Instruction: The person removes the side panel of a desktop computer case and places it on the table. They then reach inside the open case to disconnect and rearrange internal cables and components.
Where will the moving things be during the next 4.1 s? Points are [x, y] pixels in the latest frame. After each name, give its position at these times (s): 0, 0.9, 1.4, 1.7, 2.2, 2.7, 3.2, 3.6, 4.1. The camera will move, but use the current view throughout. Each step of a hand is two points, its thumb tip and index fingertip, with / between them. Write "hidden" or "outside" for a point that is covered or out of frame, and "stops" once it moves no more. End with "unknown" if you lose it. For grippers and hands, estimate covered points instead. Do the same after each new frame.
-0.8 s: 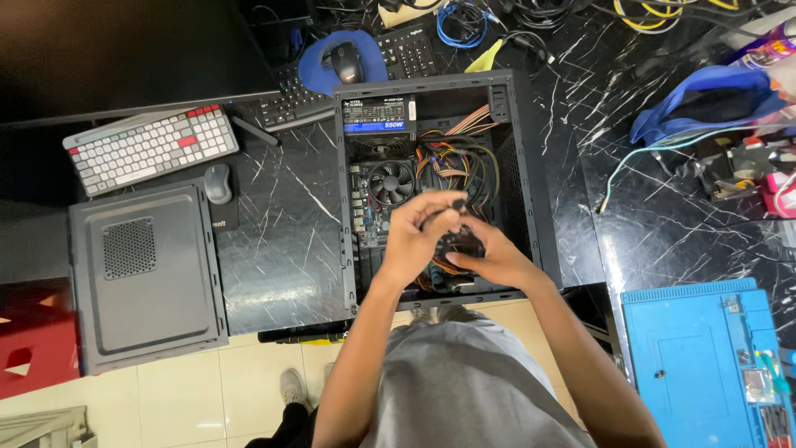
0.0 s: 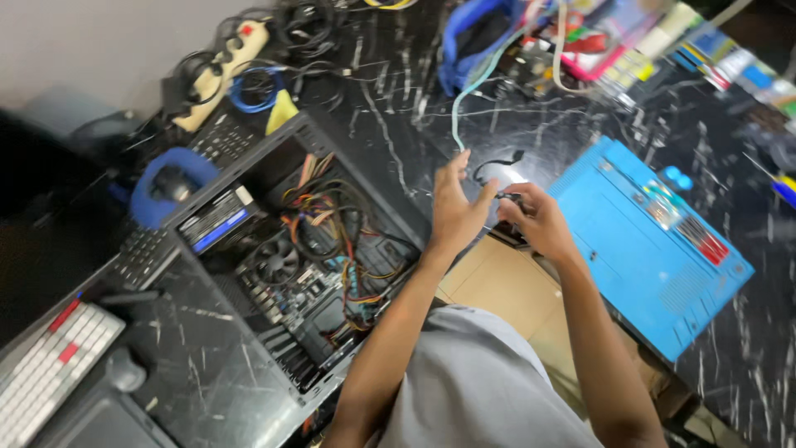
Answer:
black coiled SATA cable: [498, 187] [557, 224] stops
left hand: [493, 184]/[467, 152] [393, 215]/[390, 198] [372, 322]/[374, 314] [380, 323]/[379, 311] [373, 323]/[371, 312] [379, 322]/[374, 307] [387, 320]/[376, 308] [381, 323]/[373, 314] [370, 328]/[371, 326]
right hand: [499, 203]/[500, 191] [394, 222]/[392, 209] [362, 301]/[359, 298] [368, 294]/[363, 289] [367, 287]/[362, 283] [365, 288]/[360, 284] [368, 289]/[364, 285] [370, 290]/[366, 280] [369, 293]/[361, 282]

